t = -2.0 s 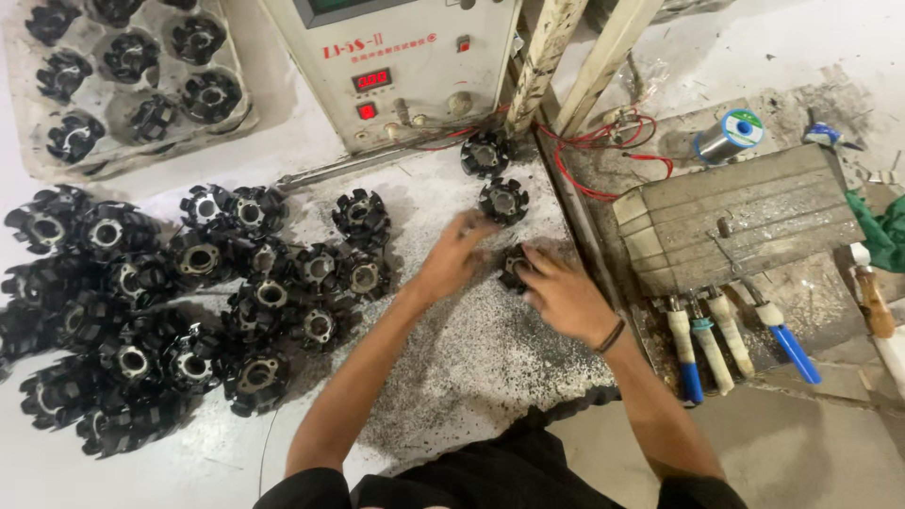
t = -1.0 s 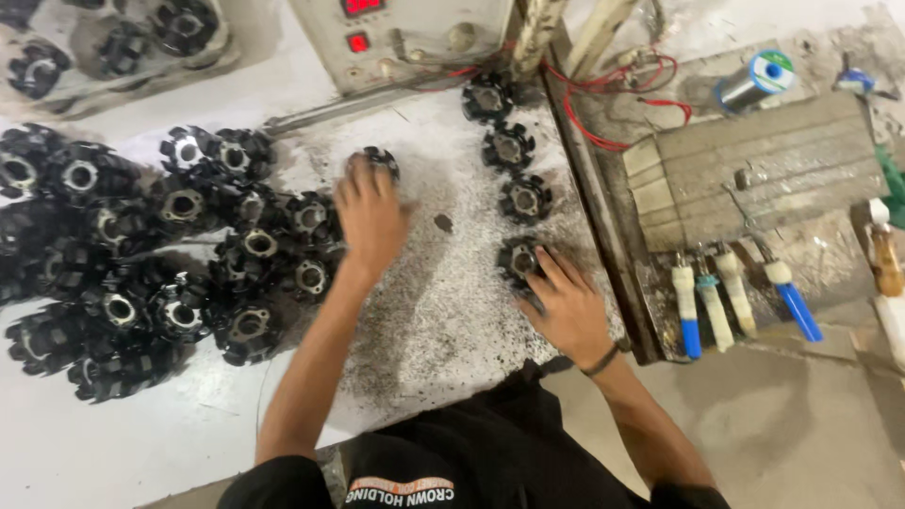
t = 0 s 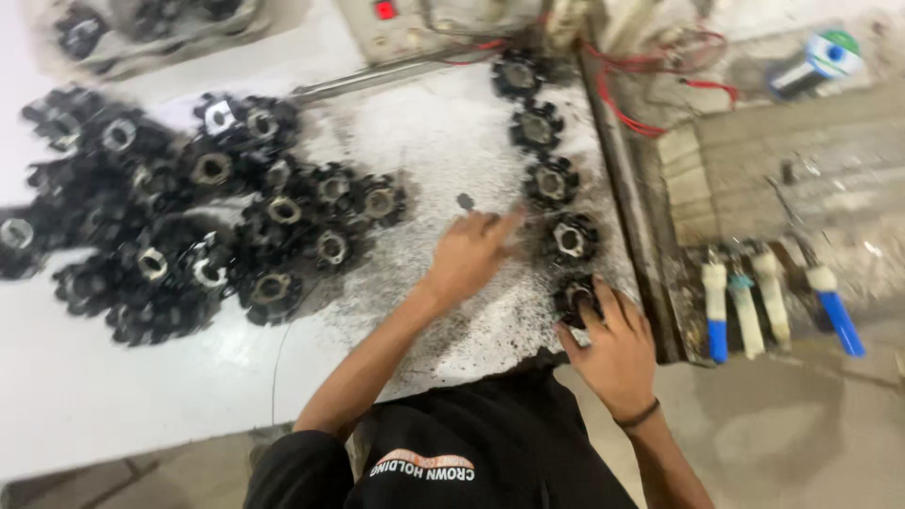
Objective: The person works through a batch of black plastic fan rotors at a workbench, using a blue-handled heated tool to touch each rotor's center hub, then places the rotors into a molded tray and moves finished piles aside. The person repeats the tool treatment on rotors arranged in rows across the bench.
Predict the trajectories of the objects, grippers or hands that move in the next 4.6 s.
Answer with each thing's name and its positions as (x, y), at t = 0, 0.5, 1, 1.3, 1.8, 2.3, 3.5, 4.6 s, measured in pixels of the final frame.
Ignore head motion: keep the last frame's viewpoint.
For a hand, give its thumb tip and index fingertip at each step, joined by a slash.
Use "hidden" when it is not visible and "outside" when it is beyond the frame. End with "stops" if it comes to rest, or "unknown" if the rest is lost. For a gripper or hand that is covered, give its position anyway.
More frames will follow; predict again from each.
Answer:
black plastic rotor: (485, 230) (487, 243) (462, 111) (465, 106) (463, 82) stops
black plastic rotor: (379, 201) (379, 201) (451, 192) (459, 172) (474, 136) stops
black plastic rotor: (264, 123) (264, 123) (264, 123) (264, 123) (264, 123) (330, 131) (487, 193) (488, 192)
black plastic rotor: hidden hidden hidden hidden hidden hidden (480, 281) (505, 254)
black plastic rotor: (332, 249) (332, 249) (332, 249) (332, 249) (332, 249) (332, 249) (332, 249) (503, 326)
left hand: (512, 245)/(513, 203) (412, 221)/(402, 190) (436, 192)/(433, 179) (464, 119)/(461, 93) (444, 88)/(435, 48) (366, 152)/(346, 103) (451, 280)/(476, 270) (505, 348)/(497, 318)
right hand: (561, 324)/(582, 301) (478, 272)/(484, 237) (483, 167)/(471, 143) (470, 206)/(479, 176) (478, 181)/(489, 152) (476, 171)/(490, 151) (507, 219)/(509, 197) (519, 307)/(517, 277)

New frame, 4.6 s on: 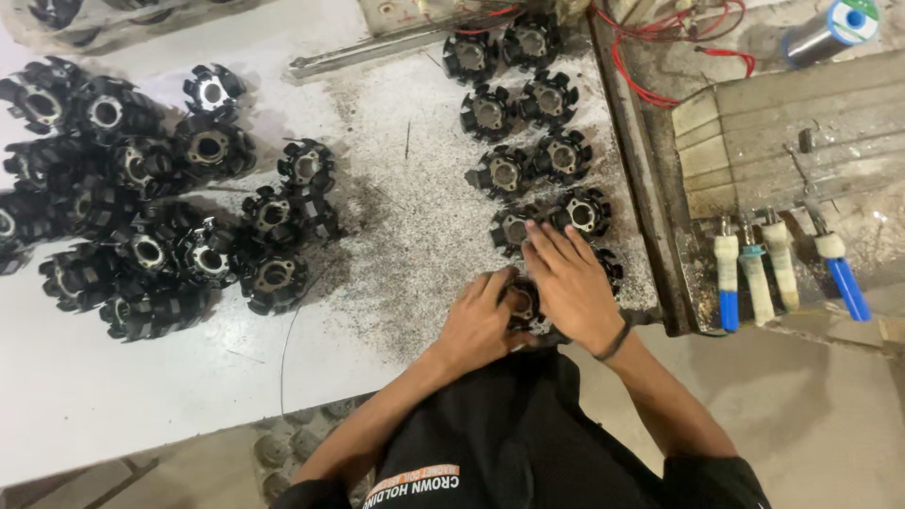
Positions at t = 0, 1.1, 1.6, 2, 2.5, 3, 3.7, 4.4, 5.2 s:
black plastic rotor: (305, 167) (407, 199) (409, 104) (410, 66) stops
black plastic rotor: (314, 216) (350, 173) (428, 179) (432, 135) (433, 121) (435, 121) (430, 123) stops
black plastic rotor: (209, 147) (209, 147) (209, 147) (209, 147) (209, 147) (399, 197) (445, 205) (447, 189) (446, 182)
black plastic rotor: hidden hidden hidden hidden hidden (282, 148) (282, 148) (282, 148) (298, 132)
left hand: (519, 326)/(511, 296) (369, 190)/(349, 168) (406, 194)/(421, 168) (424, 90)/(420, 63) (304, 112)/(258, 64) (393, 225)/(419, 184) (435, 124)/(421, 98) (411, 75)/(405, 52) (326, 140)/(299, 105)
right hand: (532, 284)/(530, 253) (427, 236)/(422, 212) (434, 155)/(430, 139) (433, 169)/(437, 136) (471, 174)/(470, 142) (444, 154)/(448, 132) (460, 237)/(467, 201) (435, 226)/(457, 203) (452, 215)/(467, 178)

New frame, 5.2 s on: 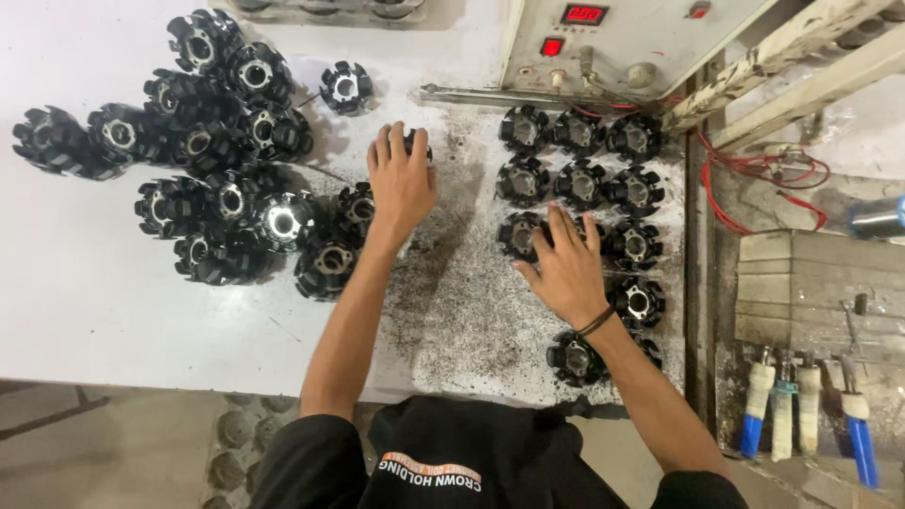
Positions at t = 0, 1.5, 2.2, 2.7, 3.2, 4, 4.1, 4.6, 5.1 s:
black plastic rotor: (409, 150) (522, 294) stops
black plastic rotor: (362, 209) (486, 364) (516, 347) stops
black plastic rotor: hidden (353, 216) (353, 210) (447, 253) (446, 129) stops
black plastic rotor: hidden hidden hidden (362, 221) (457, 215) (469, 177) stops
black plastic rotor: (331, 263) (331, 263) (331, 263) (331, 263) (331, 263) (302, 261) (299, 261) (412, 271) (459, 241)
black plastic rotor: hidden hidden hidden hidden hidden hidden hidden (311, 261) (346, 276)
left hand: (426, 164)/(418, 127) (459, 376)/(479, 357) (407, 241)/(388, 216) (408, 260)/(398, 204) (461, 206)/(454, 169) (359, 211)/(330, 191) (345, 259)/(299, 244) (425, 301)/(410, 260) (372, 300)/(356, 286)
right hand: (516, 266)/(539, 237) (534, 319)/(523, 295) (508, 358)/(529, 324) (457, 272)/(469, 239) (471, 216)/(473, 190) (473, 229)/(490, 198) (477, 222)/(489, 189) (469, 206)/(481, 183) (465, 268)/(474, 242)

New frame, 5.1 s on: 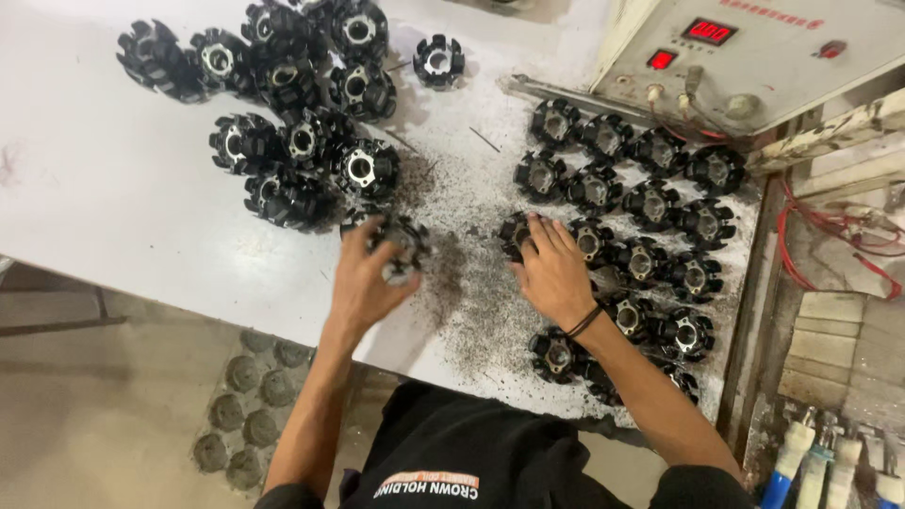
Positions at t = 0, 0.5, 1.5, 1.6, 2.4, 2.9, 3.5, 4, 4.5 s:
black plastic rotor: (400, 247) (499, 286) (508, 285) stops
black plastic rotor: (362, 226) (371, 235) (499, 345) stops
black plastic rotor: (363, 167) (363, 167) (374, 164) (370, 158) (496, 125) (503, 117) (502, 110) stops
black plastic rotor: hidden hidden hidden hidden (395, 156) (485, 171) (486, 160) stops
black plastic rotor: hidden hidden hidden hidden hidden (413, 163) (447, 206) (472, 219) (473, 213)
black plastic rotor: (438, 61) (438, 61) (438, 61) (438, 61) (438, 61) (438, 61) (438, 61) (437, 66) (402, 200)
left hand: (420, 277)/(407, 259) (391, 266)/(374, 248) (402, 180)/(375, 163) (398, 168)/(367, 156) (423, 185)/(412, 163) (496, 141)/(508, 114) (452, 238)/(447, 215) (461, 111)/(443, 74) (391, 180)/(381, 189)
right hand: (516, 265)/(530, 241) (497, 320)/(510, 296) (490, 318)/(510, 286) (491, 290)/(508, 259) (484, 157)/(496, 136) (475, 201)/(493, 185) (483, 190)/(495, 170) (455, 251)/(478, 229) (469, 248)/(486, 223)

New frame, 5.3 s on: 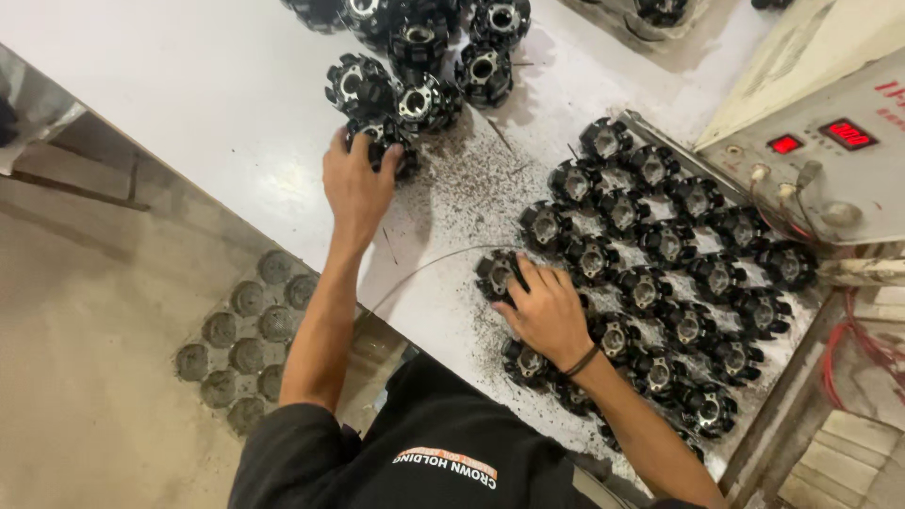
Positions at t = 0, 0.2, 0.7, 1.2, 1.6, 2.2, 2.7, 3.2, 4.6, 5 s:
black plastic rotor: (378, 146) (392, 170) (426, 209) (466, 324) stops
black plastic rotor: hidden hidden (400, 164) (407, 168) (433, 199) (516, 128) (563, 106) stops
black plastic rotor: hidden hidden hidden hidden hidden (461, 186) (529, 152) stops
black plastic rotor: hidden hidden hidden hidden (372, 167) (372, 167) (372, 167) (376, 166) (496, 201) (496, 201)
black plastic rotor: (355, 83) (355, 83) (355, 83) (355, 83) (355, 83) (355, 83) (355, 83) (355, 83) (457, 251) (458, 250)
black plastic rotor: hidden hidden hidden hidden hidden hidden hidden hidden (391, 189) (432, 309)
left hand: (395, 153)/(365, 140) (395, 197)/(385, 177) (431, 260)/(426, 235) (428, 211)/(413, 179) (426, 230)/(415, 182) (451, 212)/(464, 191) (504, 174)/(534, 155) (423, 174)/(388, 127) (420, 233)/(412, 209) (420, 338)/(430, 309)
right hand: (501, 307)/(514, 279) (507, 300)/(520, 273) (506, 302)/(521, 280) (493, 253)/(501, 230) (452, 223)/(428, 163) (517, 150)/(531, 134) (550, 134)/(554, 118) (532, 176)/(540, 151) (467, 272)/(474, 243) (467, 288)/(473, 264)

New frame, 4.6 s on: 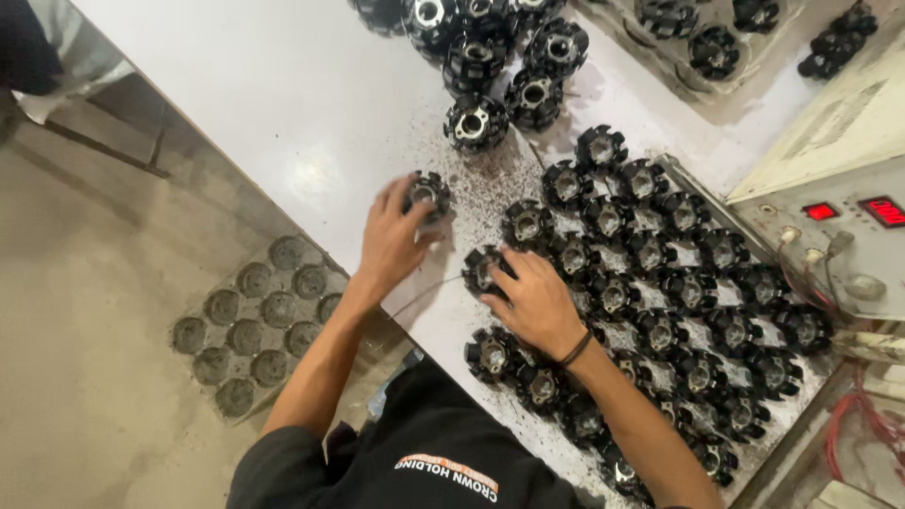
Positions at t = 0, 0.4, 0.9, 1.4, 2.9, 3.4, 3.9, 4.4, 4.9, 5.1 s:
black plastic rotor: (424, 198) (448, 322) stops
left hand: (446, 245)/(442, 220) (432, 349)/(446, 322) (440, 352)/(452, 315) (466, 315)/(472, 284) (537, 85)/(573, 29) (492, 162)/(518, 118) (397, 192)/(381, 138) (376, 288)/(363, 247) (359, 279)/(348, 249) (380, 289)/(350, 256)
right hand: (488, 291)/(499, 263) (486, 307)/(495, 283) (496, 316)/(499, 289) (471, 382)/(483, 339) (645, 237)/(679, 208) (564, 251)/(591, 201) (459, 297)/(464, 239) stops

